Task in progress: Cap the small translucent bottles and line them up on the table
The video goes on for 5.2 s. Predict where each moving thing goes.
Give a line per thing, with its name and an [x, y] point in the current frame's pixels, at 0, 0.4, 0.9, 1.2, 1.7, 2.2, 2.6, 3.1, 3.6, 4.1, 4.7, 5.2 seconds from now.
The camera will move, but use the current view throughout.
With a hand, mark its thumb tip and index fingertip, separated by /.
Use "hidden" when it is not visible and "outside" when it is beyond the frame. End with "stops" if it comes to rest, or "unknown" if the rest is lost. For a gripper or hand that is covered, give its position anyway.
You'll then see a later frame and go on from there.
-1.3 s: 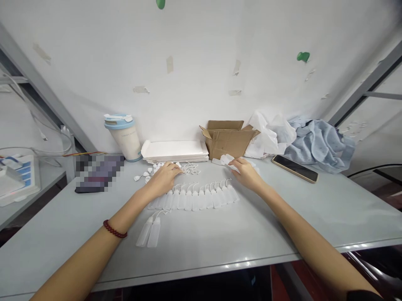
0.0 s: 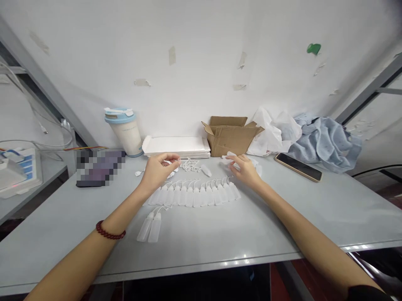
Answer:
small translucent bottle: [235, 165] [231, 171] [216, 185] [216, 192] [217, 195] [216, 195] [215, 196] [210, 182] [209, 187] [207, 185] [208, 190] [179, 227]
white needle-tip cap: [178, 162] [194, 171] [205, 187] [208, 191] [209, 194] [211, 195] [211, 194] [200, 176] [204, 179] [201, 175] [208, 178] [181, 212]
left hand: [182, 161]/[179, 160] [195, 171]/[196, 168] [206, 186]/[209, 185] [209, 189]/[211, 188] [210, 192]/[215, 191] [214, 195]/[218, 196] [212, 195]/[219, 198] [201, 177]/[203, 174] [206, 182]/[208, 184] [198, 176]/[201, 176] [208, 194]/[213, 181] [176, 236]/[183, 214]
right hand: [230, 165]/[225, 160] [224, 170]/[223, 167] [214, 185]/[212, 178] [210, 193]/[208, 177] [209, 197]/[205, 178] [211, 198]/[204, 177] [208, 200]/[203, 176] [211, 187]/[206, 177] [209, 193]/[205, 174] [208, 190]/[203, 176] [208, 188]/[204, 181] [212, 183]/[208, 189]

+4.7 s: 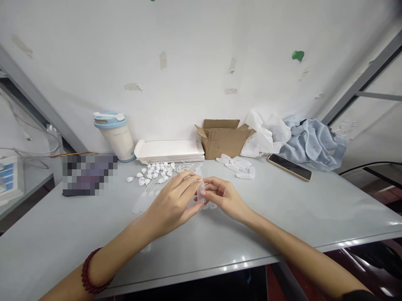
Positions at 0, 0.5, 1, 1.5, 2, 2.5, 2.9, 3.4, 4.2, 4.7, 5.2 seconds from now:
small translucent bottle: [201, 194] [169, 234] [158, 240] [155, 240] [154, 238] [154, 246] stops
small translucent bottle: [197, 173] [197, 173] [197, 173] [197, 173] [197, 173] [197, 173] [201, 174] [204, 174] [220, 171] [196, 194] [199, 197]
white needle-tip cap: [201, 182] [175, 218] [163, 224] [159, 224] [158, 225] [159, 225] [159, 225] [159, 225] [159, 225] hidden hidden
white needle-tip cap: hidden hidden hidden hidden hidden hidden [192, 171] [191, 171] [168, 167] [192, 189] [196, 192]
left hand: [201, 199]/[206, 185] [169, 244]/[176, 220] [157, 250]/[165, 226] [148, 249]/[162, 225] [149, 245]/[161, 218] [183, 175]/[185, 176] [192, 172]/[192, 178] [192, 173]/[191, 178] [170, 168]/[168, 169] [189, 190]/[192, 191] [194, 195]/[200, 193]
right hand: [201, 192]/[197, 185] [205, 186]/[202, 193] [206, 184]/[204, 192] [206, 184]/[203, 193] [207, 181]/[206, 189] [220, 168]/[215, 167] [213, 176]/[195, 176] [214, 176]/[199, 178] [214, 171]/[214, 167] [197, 201]/[196, 190] [198, 201]/[196, 190]

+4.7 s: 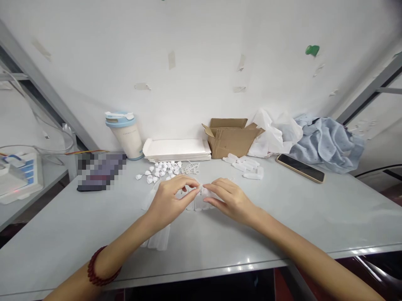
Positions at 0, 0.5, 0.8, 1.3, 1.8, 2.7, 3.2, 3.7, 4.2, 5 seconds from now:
small translucent bottle: [207, 193] [209, 196] [208, 195] [210, 193] [210, 189] [211, 193] [210, 194] [211, 195] [211, 197] [182, 237]
white needle-tip cap: [200, 188] [205, 191] [206, 189] [207, 189] [206, 186] [209, 184] [209, 185] [209, 186] [209, 184] [184, 220]
left hand: [197, 189]/[200, 189] [202, 194]/[208, 192] [201, 193]/[209, 192] [201, 193]/[211, 192] [200, 193]/[210, 190] [201, 197]/[211, 189] [201, 197]/[211, 190] [201, 197]/[213, 190] [207, 203]/[213, 188] [182, 247]/[190, 224]
right hand: [205, 199]/[204, 189] [206, 200]/[204, 189] [206, 202]/[205, 186] [208, 200]/[206, 187] [210, 193]/[207, 185] [210, 192]/[214, 184] [210, 193]/[214, 188] [211, 189]/[214, 187] [214, 187]/[211, 186] [219, 176]/[220, 180]

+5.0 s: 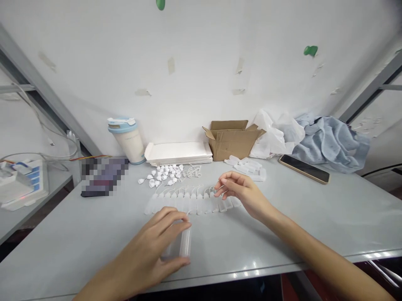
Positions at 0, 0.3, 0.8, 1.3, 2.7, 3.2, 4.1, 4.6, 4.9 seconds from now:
small translucent bottle: [185, 242] [178, 246] [176, 243] stops
small translucent bottle: hidden hidden hidden hidden [236, 165] [239, 165] [241, 167] [212, 194] [212, 195]
white needle-tip cap: [187, 225] [182, 229] [179, 226] [178, 226] stops
white needle-tip cap: hidden hidden hidden hidden hidden [182, 177] [186, 176] [205, 186] [207, 188]
left hand: [185, 253]/[193, 229] [177, 259]/[186, 237] [174, 253]/[184, 234] [172, 252]/[183, 236] [175, 178]/[183, 178] [179, 182]/[186, 186] [182, 178]/[189, 180] [203, 187]/[206, 187] [205, 191]/[210, 192]
right hand: [221, 180]/[222, 183] [220, 180]/[222, 184] [220, 181]/[221, 185] [219, 182]/[220, 187] [237, 170]/[232, 168] [239, 171]/[232, 169] [239, 169]/[233, 164] [212, 199]/[206, 191] [213, 198]/[207, 190]

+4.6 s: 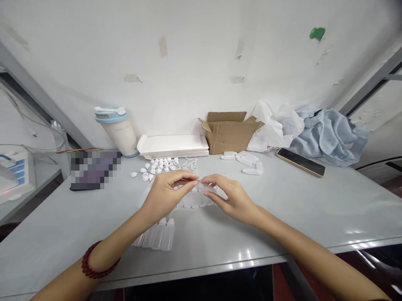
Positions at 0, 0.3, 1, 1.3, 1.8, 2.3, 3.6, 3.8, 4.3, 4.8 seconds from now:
small translucent bottle: [206, 187] [206, 188] [209, 188] [206, 188] [206, 190] [204, 190] [206, 197] [206, 197] [204, 201] [178, 239]
white needle-tip cap: [199, 180] [201, 182] [202, 185] [199, 185] [200, 187] [198, 185] [206, 184] [205, 183] [204, 187] [181, 220]
left hand: [197, 181]/[200, 181] [199, 184]/[204, 185] [198, 185]/[202, 190] [199, 183]/[197, 188] [202, 185]/[202, 196] [199, 185]/[203, 190] [205, 202]/[213, 189] [202, 200]/[212, 184] [200, 205]/[209, 191] [173, 244]/[181, 223]
right hand: [206, 193]/[200, 184] [207, 192]/[201, 184] [208, 191]/[201, 184] [209, 192]/[200, 186] [210, 194]/[202, 188] [206, 196]/[202, 184] [203, 194]/[204, 188] [204, 191]/[204, 188] [202, 198]/[204, 191] [210, 183]/[210, 192]

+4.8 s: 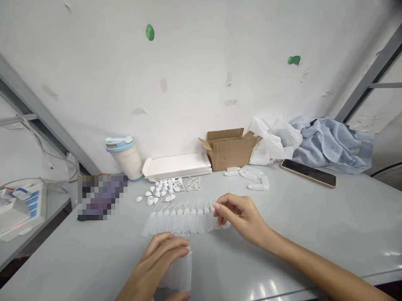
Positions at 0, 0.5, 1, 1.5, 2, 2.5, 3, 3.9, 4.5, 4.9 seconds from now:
small translucent bottle: [186, 273] [184, 283] [183, 272] stops
small translucent bottle: [232, 173] [232, 173] [232, 173] [232, 173] [232, 173] [232, 174] [232, 174] [232, 177] [207, 215] [208, 214]
white needle-tip cap: [188, 249] [189, 261] [187, 250] [186, 248] [186, 251] stops
white needle-tip cap: hidden hidden hidden hidden hidden [187, 183] [185, 181] [181, 182] [202, 202] [204, 203]
left hand: [180, 280]/[188, 253] [174, 298]/[191, 265] [176, 285]/[193, 255] [182, 291]/[191, 251] [189, 187]/[192, 187] [188, 189]/[190, 190] [187, 183]/[187, 185] [181, 180]/[180, 180] [200, 202]/[204, 204] [202, 206]/[207, 207]
right hand: [215, 205]/[216, 215] [216, 204]/[217, 213] [217, 205]/[218, 215] [218, 205]/[218, 214] [232, 178]/[232, 182] [240, 178]/[230, 175] [240, 180]/[229, 175] [237, 179]/[229, 175] [211, 218]/[204, 207] [211, 218]/[205, 203]

